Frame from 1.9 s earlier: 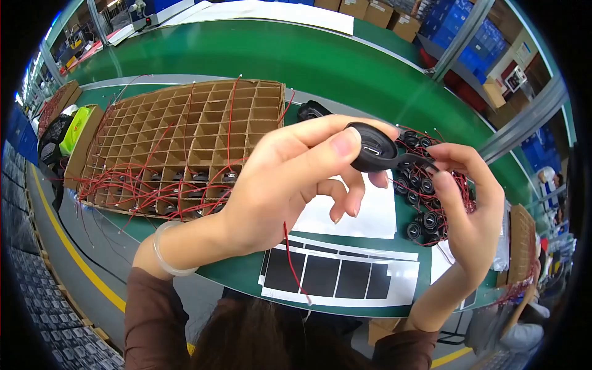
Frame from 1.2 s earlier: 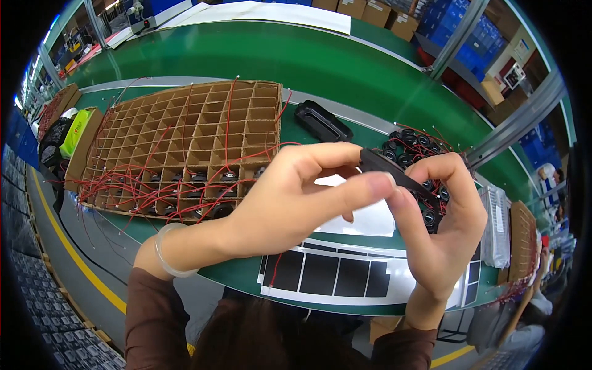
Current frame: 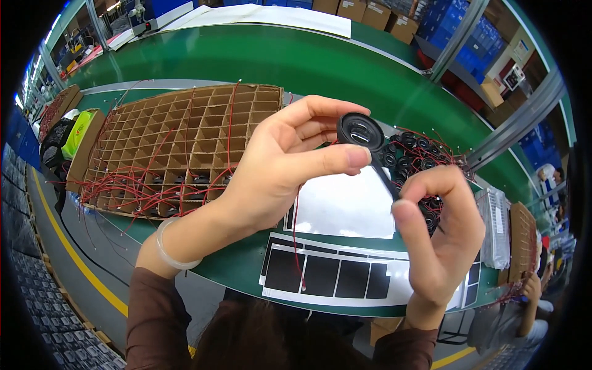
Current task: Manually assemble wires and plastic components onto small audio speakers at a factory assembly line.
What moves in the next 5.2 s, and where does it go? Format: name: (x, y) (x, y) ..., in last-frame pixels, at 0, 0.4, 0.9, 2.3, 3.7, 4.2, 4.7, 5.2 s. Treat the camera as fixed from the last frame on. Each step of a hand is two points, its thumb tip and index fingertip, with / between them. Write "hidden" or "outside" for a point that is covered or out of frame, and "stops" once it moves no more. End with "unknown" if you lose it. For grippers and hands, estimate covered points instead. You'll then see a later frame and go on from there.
round black speaker with red wire: (360, 134) (377, 163) (386, 190) (371, 140) (375, 167) (367, 147) (382, 173) (384, 170)
black adhesive foam strip: (387, 180) (413, 194) (422, 200) (412, 186) (416, 187) (409, 194) (412, 192) (410, 178)
left hand: (366, 161)/(364, 116) (368, 187)/(381, 136) (373, 222)/(391, 152) (354, 133)/(370, 115) (373, 181)/(381, 150) (366, 157)/(372, 124) (385, 170)/(388, 161) (366, 148)/(378, 148)
right hand: (404, 204)/(416, 192) (423, 196)/(429, 190) (428, 199)/(431, 191) (435, 208)/(450, 203) (406, 189)/(426, 183) (422, 205)/(433, 197) (422, 185)/(428, 182) (417, 173)/(420, 175)

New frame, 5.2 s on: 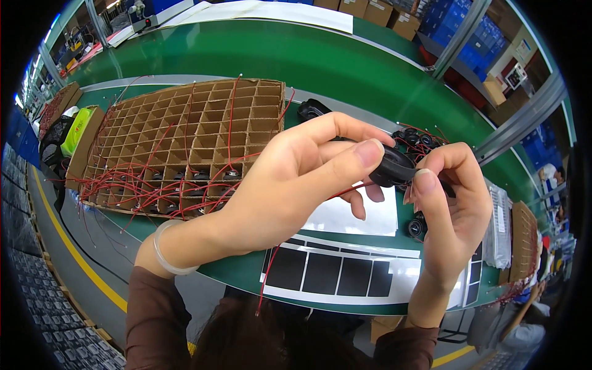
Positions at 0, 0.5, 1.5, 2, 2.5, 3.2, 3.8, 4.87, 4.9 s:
round black speaker with red wire: (389, 166) (388, 158) (410, 171) (382, 164) (374, 141) (386, 165) stops
black adhesive foam strip: (415, 175) (429, 177) (446, 175) (429, 185) (408, 181) (417, 187) (416, 184) (416, 174) (418, 173)
left hand: (371, 143)/(383, 144) (373, 199)/(388, 118) (376, 175)/(390, 110) (353, 136)/(376, 129) (366, 156)/(379, 118) (382, 173)/(387, 143) (383, 158)/(388, 127) (362, 121)/(385, 142) (362, 125)/(384, 145)
right hand: (423, 170)/(426, 172) (412, 175)/(427, 166) (425, 176)/(446, 161) (399, 186)/(426, 171) (401, 190)/(418, 184) (429, 185)/(429, 179) (426, 183)/(434, 179) (401, 189)/(415, 143) (397, 184)/(411, 146)

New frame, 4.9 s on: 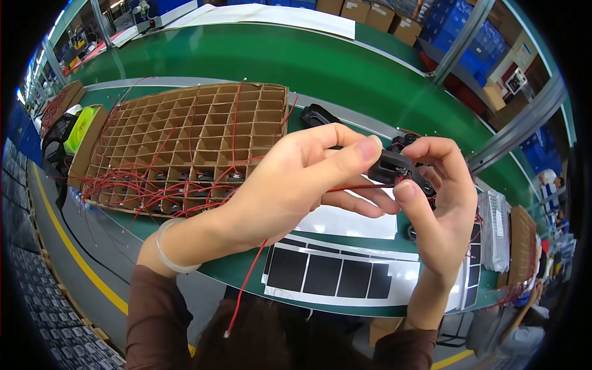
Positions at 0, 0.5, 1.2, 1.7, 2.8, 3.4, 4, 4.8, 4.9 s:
round black speaker with red wire: (390, 166) (384, 165) (368, 131) (372, 132) (395, 167) (396, 170) (376, 142) (377, 140) (371, 132)
black adhesive foam strip: (419, 178) (412, 201) (400, 153) (386, 185) (423, 186) (415, 192) (406, 153) (387, 183) (391, 171)
left hand: (367, 131)/(387, 150) (381, 167)/(392, 158) (364, 133)/(370, 115) (363, 138)/(369, 114) (386, 146)/(397, 145) (383, 133)/(398, 148) (372, 148)/(378, 127) (371, 143)/(378, 122) (362, 130)/(373, 117)
right hand: (399, 188)/(412, 152) (378, 192)/(406, 160) (405, 195)/(435, 154) (392, 217)/(407, 210) (424, 187)/(435, 179) (423, 189)/(433, 184) (399, 170)/(413, 150) (386, 208)/(402, 211) (401, 197)/(416, 197)

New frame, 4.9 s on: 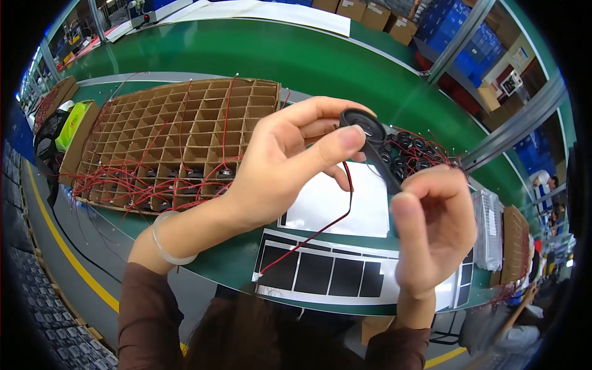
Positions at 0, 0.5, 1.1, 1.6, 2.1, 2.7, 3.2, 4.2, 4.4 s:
round black speaker with red wire: (363, 129) (380, 156) (388, 164) (381, 156) (372, 148) (374, 151) (380, 164) (386, 167) (382, 164)
black adhesive foam strip: (383, 169) (402, 179) (405, 182) (409, 174) (401, 167) (402, 170) (399, 184) (412, 207) (406, 199)
left hand: (354, 127)/(365, 114) (371, 138)/(384, 137) (374, 141)/(387, 147) (372, 183)/(380, 131) (365, 163)/(369, 123) (370, 142)/(382, 139) (371, 155)/(384, 146) (381, 187)/(387, 130) (376, 182)/(383, 128)
right hand: (393, 195)/(409, 196) (417, 181)/(430, 179) (414, 186)/(417, 182) (409, 184)/(424, 176) (385, 191)/(409, 163) (420, 194)/(434, 170) (417, 191)/(421, 184) (424, 223)/(434, 204) (419, 210)/(431, 193)

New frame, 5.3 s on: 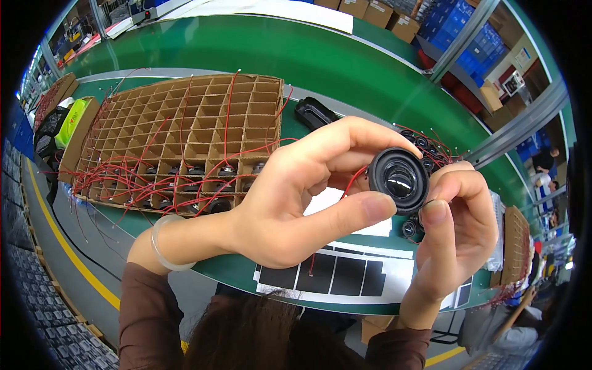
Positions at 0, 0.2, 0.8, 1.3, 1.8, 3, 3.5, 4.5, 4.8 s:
round black speaker with red wire: (398, 180) (402, 186) (404, 211) (400, 192) (407, 207) (349, 197) (370, 211) (382, 234) (376, 240)
left hand: (385, 208)/(398, 139) (384, 222)/(396, 143) (392, 234)/(407, 162) (369, 245)/(396, 146) (376, 223)/(391, 170) (322, 145)/(338, 150) (356, 173)/(355, 158) (384, 200)/(380, 186) (389, 213)/(378, 190)
right hand: (433, 204)/(434, 192) (435, 208)/(439, 192) (395, 251)/(433, 195) (372, 274)/(415, 150) (390, 258)/(428, 176) (356, 250)/(383, 161) (372, 247)/(383, 179) (377, 264)/(397, 211) (370, 261)/(393, 217)

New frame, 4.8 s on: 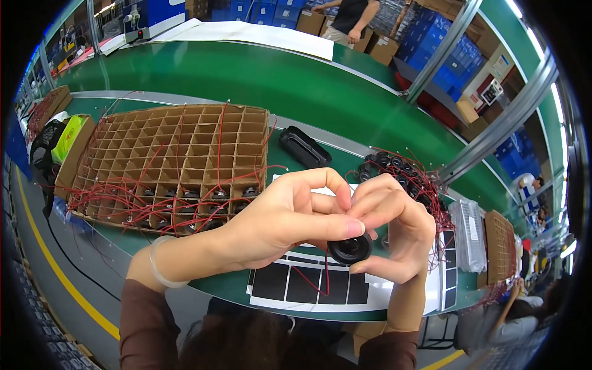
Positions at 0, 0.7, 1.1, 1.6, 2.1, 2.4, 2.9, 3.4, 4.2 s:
round black speaker with red wire: (350, 245) (369, 225) (378, 226) (375, 210) (378, 237) (378, 251) (380, 236) (373, 231) (366, 231)
left hand: (357, 222)/(349, 206) (361, 214)/(354, 191) (353, 258)/(382, 193) (352, 232)/(378, 178) (357, 255)/(391, 201) (352, 269)/(386, 222) (361, 286)/(398, 205) (355, 266)/(381, 194) (351, 264)/(377, 196)
right hand: (347, 264)/(362, 225) (366, 254)/(377, 202) (376, 260)/(387, 204) (372, 240)/(395, 192) (366, 272)/(396, 216) (366, 285)/(397, 227) (381, 265)/(400, 216) (407, 241)/(383, 203) (375, 261)/(377, 198)

